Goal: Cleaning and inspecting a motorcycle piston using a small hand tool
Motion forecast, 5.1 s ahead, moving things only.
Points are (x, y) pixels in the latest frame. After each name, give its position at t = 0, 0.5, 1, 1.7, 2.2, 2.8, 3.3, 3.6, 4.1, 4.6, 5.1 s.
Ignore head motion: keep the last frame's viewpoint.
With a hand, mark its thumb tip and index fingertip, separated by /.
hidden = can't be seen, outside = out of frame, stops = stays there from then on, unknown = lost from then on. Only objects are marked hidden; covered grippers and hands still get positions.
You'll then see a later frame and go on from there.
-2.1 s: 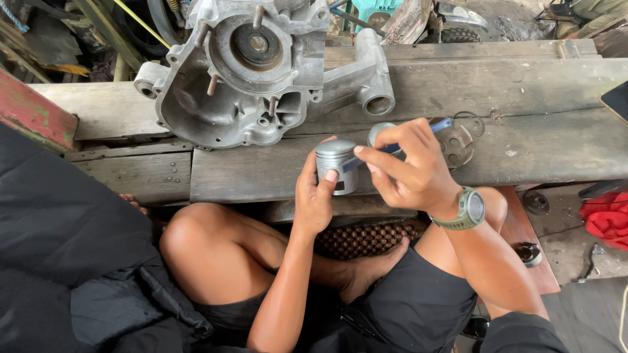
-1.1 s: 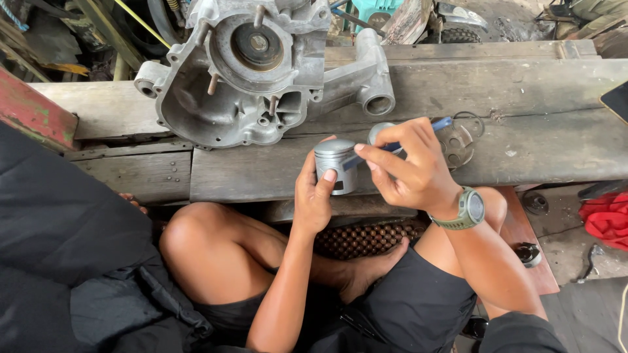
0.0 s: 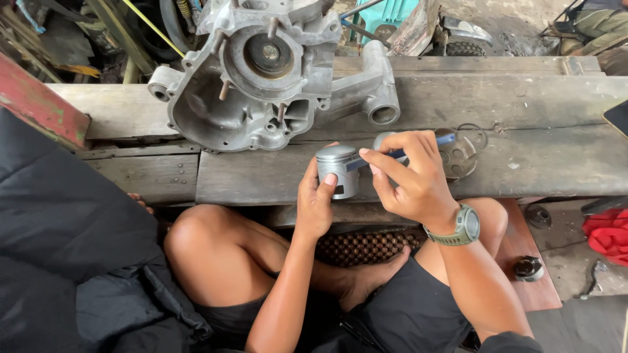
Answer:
thin blue hand tool: (399, 153) (400, 169) (399, 172) (401, 172) (409, 167) (408, 169) (407, 169) (406, 170) (410, 165) (411, 166) (403, 173)
left hand: (332, 174)/(335, 145) (342, 179)/(339, 146) stops
right hand: (380, 159)/(364, 157) (380, 175)/(369, 169) (379, 179)/(370, 181) (384, 176)/(373, 177) (390, 172)/(378, 172) (391, 173)/(377, 173) (390, 175)/(375, 175) (391, 176)/(375, 177) (395, 171)/(380, 173) (395, 172)/(380, 173) (389, 179)/(373, 182)

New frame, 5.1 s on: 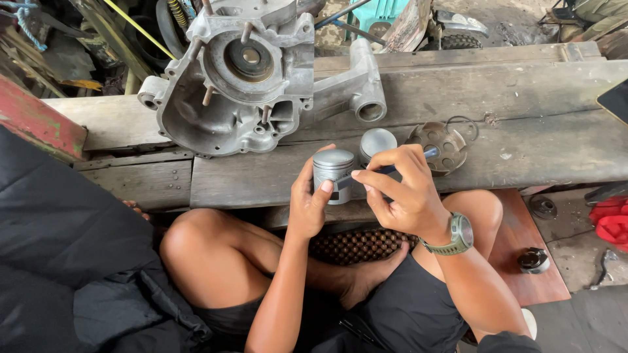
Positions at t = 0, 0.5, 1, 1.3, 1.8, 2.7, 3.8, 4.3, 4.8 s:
right hand: (374, 176)/(357, 179) (378, 170)/(362, 172) (377, 170)/(361, 172) (381, 168)/(363, 169) (376, 171)/(361, 175) (372, 173)/(359, 176) (375, 171)/(361, 173) stops

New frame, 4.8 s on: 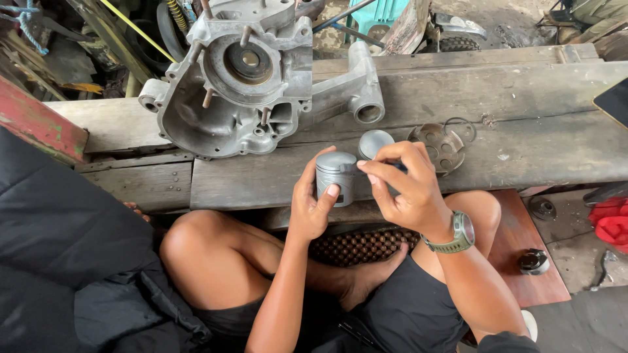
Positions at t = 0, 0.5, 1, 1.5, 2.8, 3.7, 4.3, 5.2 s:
thin blue hand tool: (392, 165) (392, 167) (410, 177) (389, 165) (382, 163) (380, 169) (386, 161) (384, 164)
left hand: (334, 186)/(330, 147) (334, 187)/(327, 147) (349, 194)/(340, 151) (335, 183)/(327, 144) (328, 182)/(314, 146) (329, 183)/(315, 146) (327, 187)/(317, 145) (338, 186)/(318, 142)
right hand: (375, 169)/(362, 170) (374, 172)/(362, 171) (392, 178)/(378, 179) (372, 167)/(360, 169) (366, 169)/(350, 170) (362, 174)/(349, 174) (370, 167)/(358, 168) (368, 170)/(355, 170)

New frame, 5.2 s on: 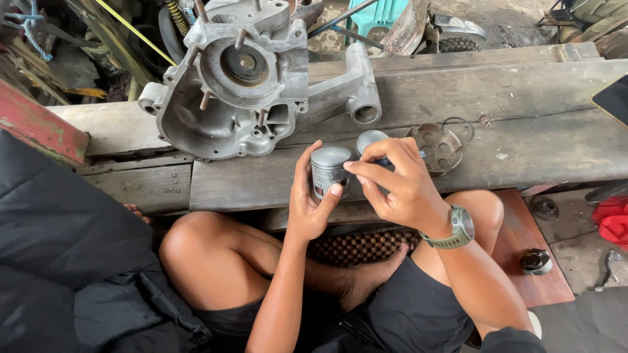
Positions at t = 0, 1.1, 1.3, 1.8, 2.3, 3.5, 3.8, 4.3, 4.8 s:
thin blue hand tool: (379, 164) (384, 160) (385, 160) (386, 157) (383, 161) (390, 154) (388, 155) (386, 157) (380, 162)
left hand: (334, 186)/(314, 143) (338, 186)/(316, 144) (337, 184)/(314, 144) (319, 181)/(315, 144) (329, 183)/(317, 142) (341, 186)/(320, 144) stops
right hand: (363, 171)/(350, 171) (367, 168)/(355, 170) (368, 168)/(355, 169) (369, 165)/(356, 166) (367, 170)/(351, 172) (373, 163)/(360, 163) (372, 164)/(360, 164) (369, 165)/(356, 166) (364, 169)/(351, 170)

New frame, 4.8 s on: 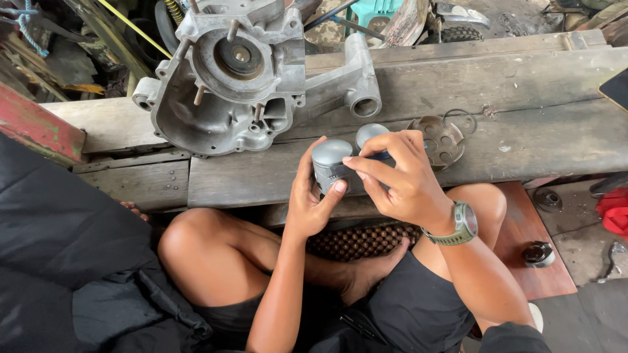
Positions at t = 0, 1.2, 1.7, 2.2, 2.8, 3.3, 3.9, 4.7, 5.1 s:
silver metal piston: (333, 165) (330, 164) (330, 165) (343, 176) (363, 189) (339, 179) (346, 176) (355, 173) (341, 150)
thin blue hand tool: (380, 157) (380, 157) (383, 157) (380, 180) (394, 185) (369, 169) (378, 167) (387, 165) (375, 144)
left hand: (340, 182)/(320, 139) (338, 181)/(316, 138) (340, 184)/(317, 138) (361, 200)/(325, 150) (371, 316)/(367, 298) (372, 332)/(364, 314) (368, 328)/(368, 318) (348, 228)/(338, 229) (361, 172)/(325, 131)
right hand: (364, 164)/(350, 165) (364, 165)/(350, 167) (368, 164)/(352, 162) (342, 196)/(350, 150) (362, 203)/(364, 161) (341, 192)/(340, 151) (348, 186)/(349, 148) (355, 184)/(359, 146) (340, 165)/(346, 115)

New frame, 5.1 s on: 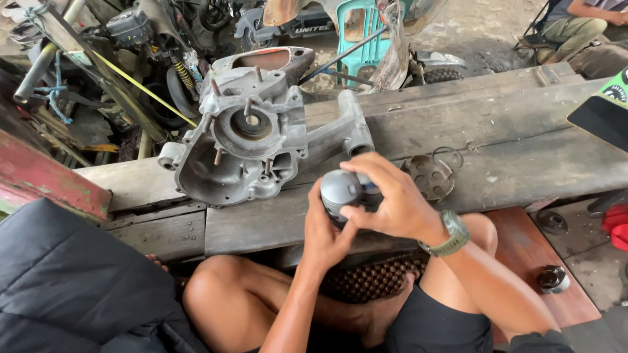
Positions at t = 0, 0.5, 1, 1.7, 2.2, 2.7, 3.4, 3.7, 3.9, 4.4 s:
silver metal piston: (341, 194) (329, 184) (329, 187) (332, 190) (330, 190) (331, 189) (331, 190) (332, 195) (332, 204) (336, 215)
thin blue hand tool: (370, 187) (371, 163) (359, 169) (359, 177) (362, 161) (363, 165) (364, 168) (367, 167) (360, 186) (369, 191)
left hand: (361, 212)/(325, 178) (348, 201)/(316, 170) (347, 203)/(319, 171) (348, 201)/(321, 168) (351, 201)/(320, 170) (352, 198)/(322, 170) (351, 200)/(320, 173) (353, 206)/(322, 175) (354, 215)/(324, 182) (356, 227)/(328, 194)
right hand: (341, 207)/(342, 165) (352, 173)/(350, 168) (341, 185)/(339, 179) (340, 197)/(337, 194) (345, 177)/(343, 173) (344, 183)/(341, 182) (346, 185)/(344, 188) (350, 181)/(349, 184) (345, 203)/(345, 207) (354, 207)/(348, 213)

